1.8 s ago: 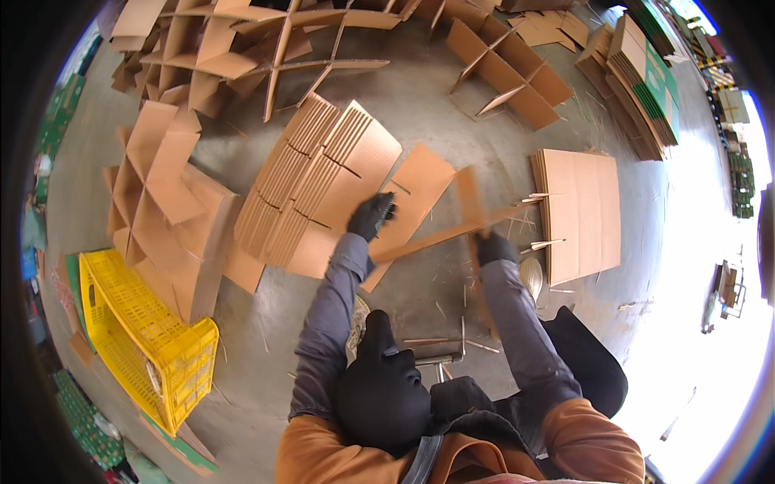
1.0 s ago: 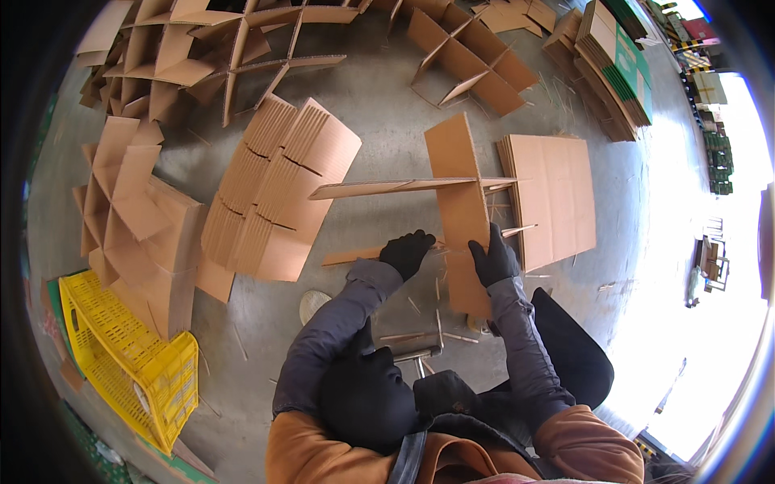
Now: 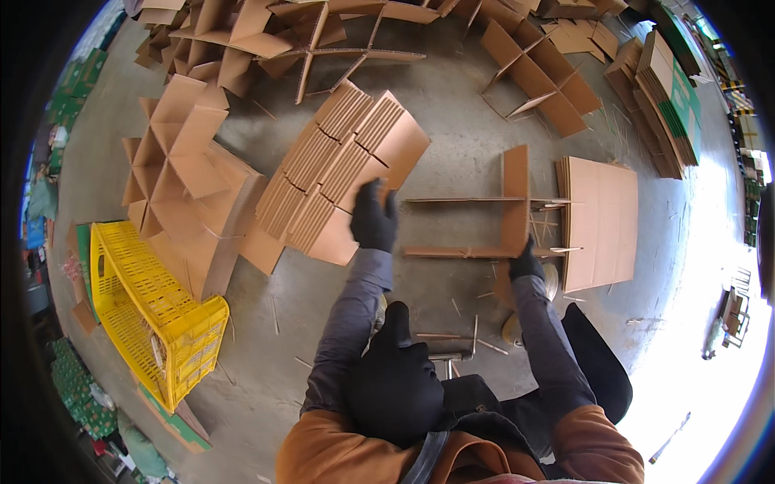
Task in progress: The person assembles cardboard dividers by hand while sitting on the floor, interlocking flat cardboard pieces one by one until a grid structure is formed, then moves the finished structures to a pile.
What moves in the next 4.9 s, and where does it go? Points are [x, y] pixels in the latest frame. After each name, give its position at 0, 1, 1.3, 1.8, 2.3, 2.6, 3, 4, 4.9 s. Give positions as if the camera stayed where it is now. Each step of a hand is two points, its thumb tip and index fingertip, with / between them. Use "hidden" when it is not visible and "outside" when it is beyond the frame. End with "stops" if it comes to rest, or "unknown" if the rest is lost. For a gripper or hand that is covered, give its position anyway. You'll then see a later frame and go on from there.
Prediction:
slotted cardboard strip: [513, 221] [505, 216] [505, 216] [505, 216] [505, 216] [505, 216] [505, 216] outside hidden
slotted cardboard strip: [484, 200] [515, 206] [503, 195] [491, 199] [488, 199] [484, 209] [482, 214] outside hidden
slotted cardboard strip: [484, 252] [507, 256] [507, 256] [507, 256] [507, 256] [507, 256] [507, 256] [531, 47] hidden
slotted cardboard strip: [381, 188] [487, 240] [476, 221] [468, 227] [460, 225] [458, 227] [458, 239] [557, 21] hidden
slotted cardboard strip: hidden hidden hidden hidden hidden hidden hidden [388, 207] [489, 236]
left hand: [397, 195]/[384, 185] [444, 237]/[441, 203] [449, 236]/[443, 198] [450, 239]/[443, 203] [447, 240]/[436, 202] [450, 243]/[439, 209] [430, 224]/[431, 223] [322, 173]/[295, 162] [388, 217]/[370, 189]
right hand: [509, 258]/[531, 233] [489, 221]/[502, 214] [472, 199]/[486, 191] [465, 211]/[479, 211] [456, 219]/[468, 217] [456, 222]/[468, 222] [456, 234]/[469, 231] [575, 37]/[596, 31] [500, 227]/[505, 221]

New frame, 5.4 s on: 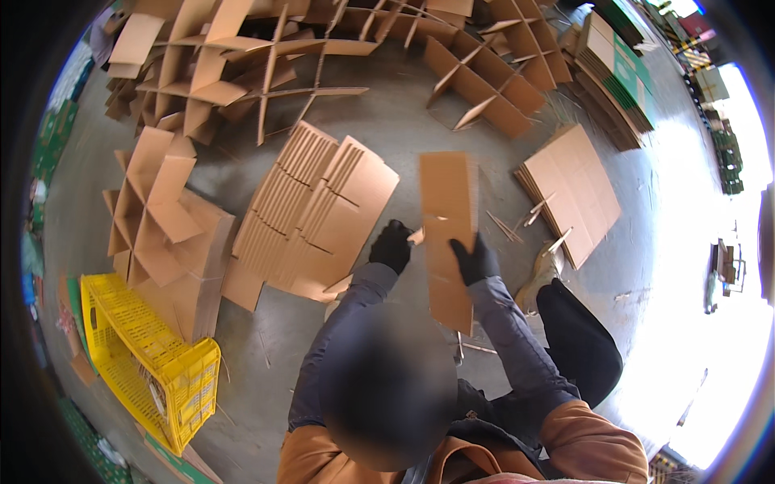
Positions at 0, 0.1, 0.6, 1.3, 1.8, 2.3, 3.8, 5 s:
slotted cardboard strip: [449, 240] [453, 241] [440, 246] [472, 184] [450, 214] [473, 229] [466, 215] [508, 79]
slotted cardboard strip: [381, 257] [404, 250] [412, 257] [439, 153] [422, 212] [444, 225] [419, 222] [488, 69]
slotted cardboard strip: hidden hidden [352, 226] [403, 255] [425, 259] [452, 273] [431, 277] [512, 167]
slotted cardboard strip: hidden hidden hidden hidden hidden [353, 216] [439, 247] [470, 101]
left hand: [411, 242]/[409, 236] [418, 246]/[418, 239] [430, 250]/[429, 244] [434, 250]/[436, 242] [441, 263]/[445, 257] [336, 247]/[316, 231] [418, 272]/[407, 245] [313, 236]/[286, 223]
right hand: [454, 242]/[466, 231] [456, 251]/[469, 239] [445, 255]/[450, 252] [483, 245]/[493, 242] [455, 267]/[463, 269] [490, 267]/[498, 268] [433, 229]/[443, 220] [509, 95]/[509, 85]

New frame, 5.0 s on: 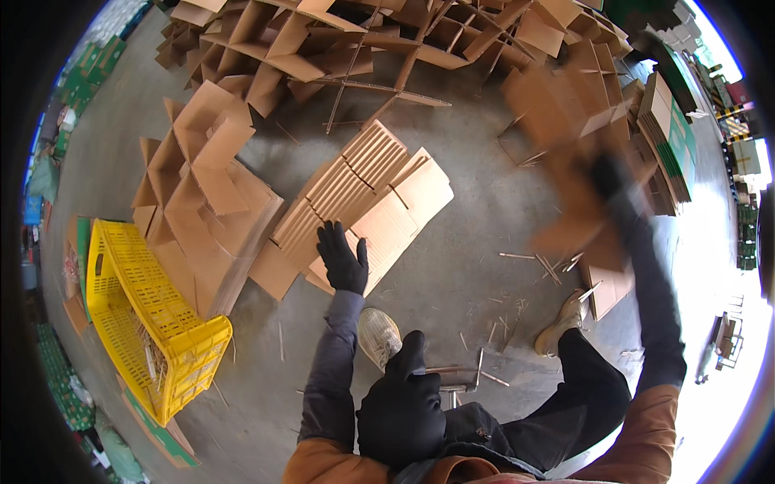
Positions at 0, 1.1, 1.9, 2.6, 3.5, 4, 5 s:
slotted cardboard strip: [394, 224] [496, 263] [525, 275] [533, 229] [502, 256] [524, 266] [524, 266]
slotted cardboard strip: hidden [440, 265] [504, 241] [504, 184] [477, 236] [504, 261] [505, 259]
slotted cardboard strip: hidden hidden [401, 214] [429, 237] [477, 285] [497, 309] [469, 314]
slotted cardboard strip: hidden hidden hidden [458, 195] [458, 195] [407, 166] [483, 279]
left hand: [371, 241]/[346, 223] [451, 263]/[453, 254] [397, 234]/[384, 210] [429, 231]/[424, 219] [464, 261]/[466, 247] [393, 225]/[383, 220] [471, 317]/[465, 258]
right hand: [593, 156]/[594, 146] [503, 258]/[515, 239] [515, 300]/[528, 290] [533, 272]/[542, 266] [498, 295]/[502, 301] [526, 278]/[534, 273] [484, 269]/[496, 265]

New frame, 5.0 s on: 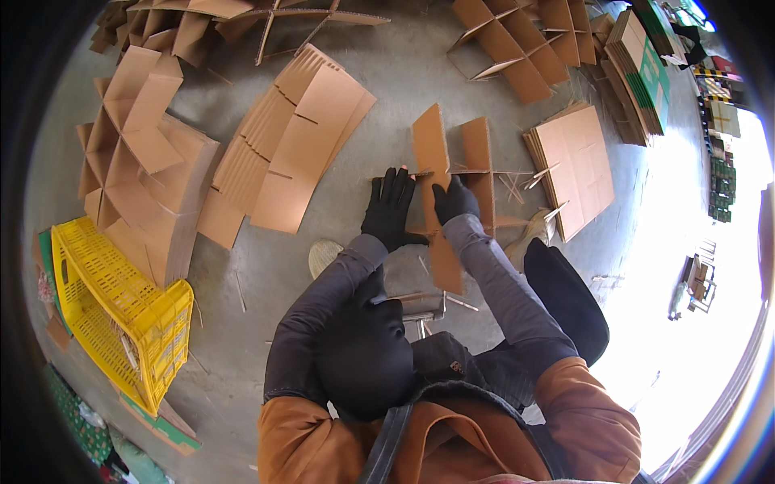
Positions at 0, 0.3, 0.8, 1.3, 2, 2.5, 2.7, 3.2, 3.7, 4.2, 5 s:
slotted cardboard strip: [478, 179] [478, 179] [489, 183] outside hidden hidden hidden hidden hidden hidden hidden
slotted cardboard strip: [424, 235] [483, 223] [467, 226] hidden hidden hidden hidden hidden hidden hidden hidden
slotted cardboard strip: [437, 197] [434, 197] [439, 195] outside hidden hidden hidden hidden hidden hidden hidden
slotted cardboard strip: hidden hidden hidden [324, 135] [473, 178] [483, 165] [463, 170] [437, 193] [489, 175] [480, 144] [476, 178]
slotted cardboard strip: hidden hidden hidden hidden [399, 146] [417, 142] [395, 181] [391, 193] [453, 156] [416, 104] [437, 156]
slotted cardboard strip: hidden hidden hidden hidden hidden hidden hidden hidden [346, 130] [412, 192] [450, 217]
left hand: [427, 238]/[413, 175] [429, 231]/[416, 171] [427, 223]/[424, 183] [333, 160]/[303, 136] [376, 173]/[353, 145] [409, 158]/[402, 144] [397, 185]/[406, 169] [399, 195]/[412, 179] [331, 159]/[308, 135] [422, 197]/[429, 190] [311, 159]/[279, 142]
right hand: [436, 186]/[449, 181] [437, 180]/[448, 177] [441, 189]/[449, 185] [418, 68]/[439, 68] [495, 169]/[496, 160] [490, 165]/[501, 156] [459, 170]/[471, 146] [433, 190]/[442, 157] [471, 218]/[495, 204] [474, 198]/[490, 181] [487, 226]/[497, 223]

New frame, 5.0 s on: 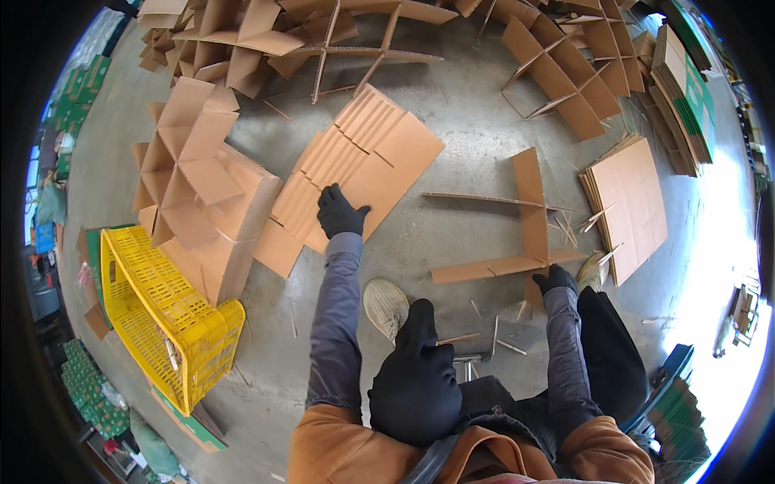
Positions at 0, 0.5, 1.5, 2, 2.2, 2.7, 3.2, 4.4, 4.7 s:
slotted cardboard strip: [533, 226] [537, 201] [537, 201] [537, 201] [537, 201] [537, 201] [544, 232] [455, 104] [484, 33]
slotted cardboard strip: [496, 200] [509, 196] [485, 205] [498, 209] [498, 209] [506, 207] [507, 229] [418, 100] [430, 30]
slotted cardboard strip: [506, 265] [514, 268] [514, 268] [498, 261] [497, 262] [529, 262] [506, 299] [424, 112] [455, 83]
slotted cardboard strip: [381, 179] [375, 178] [515, 235] [508, 236] [499, 232] [494, 232] [494, 248] [352, 97] [426, 48]
slotted cardboard strip: hidden hidden hidden hidden hidden hidden [349, 183] [476, 219] [534, 106]
left hand: [373, 199]/[342, 181] [352, 215]/[326, 193] [464, 206]/[463, 205] [476, 271]/[472, 265] [477, 275]/[473, 266] [486, 274]/[468, 208] [378, 198]/[335, 178] [390, 201]/[371, 179] [398, 209]/[391, 194]
right hand: [542, 272]/[552, 269] [480, 237]/[486, 231] [512, 215]/[524, 208] [504, 220]/[513, 207] [498, 223]/[510, 217] [492, 224]/[502, 222] [503, 248]/[512, 235] [479, 227]/[485, 209] [531, 89]/[538, 86]

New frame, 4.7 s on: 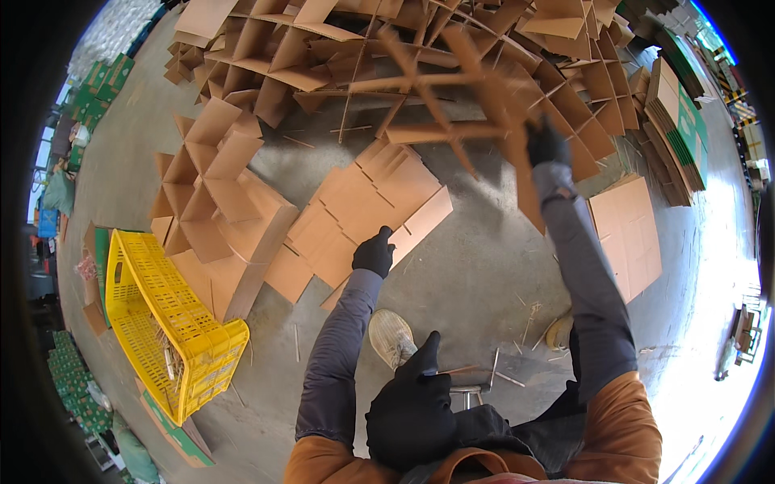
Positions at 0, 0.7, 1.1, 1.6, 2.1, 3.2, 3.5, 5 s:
slotted cardboard strip: [478, 85] [491, 104] stops
slotted cardboard strip: [430, 80] [456, 84] stops
slotted cardboard strip: [451, 131] [480, 135] stops
slotted cardboard strip: [426, 97] [445, 116] stops
slotted cardboard strip: [521, 151] [465, 282] [455, 291] [444, 290] [528, 270] [495, 278] [481, 265] [511, 276]
slotted cardboard strip: [394, 246] [411, 282] [415, 292] [410, 293] [506, 237] [457, 234] [450, 240] [467, 266]
slotted cardboard strip: hidden hidden hidden hidden [388, 222] [444, 311] [449, 308] [464, 324]
slotted cardboard strip: hidden hidden hidden hidden hidden [370, 227] [370, 227] [482, 293]
left hand: [393, 247]/[387, 233] [422, 278]/[426, 267] [421, 283]/[429, 269] [422, 290]/[427, 275] [389, 224]/[367, 204] [467, 314]/[472, 308] [470, 306]/[470, 300] [461, 309]/[456, 291]
right hand: [519, 135]/[525, 132] [460, 269]/[468, 235] [449, 280]/[454, 244] [439, 285]/[439, 252] [511, 311]/[531, 296] [495, 329]/[506, 324] [479, 318]/[488, 320] [478, 263]/[495, 251]

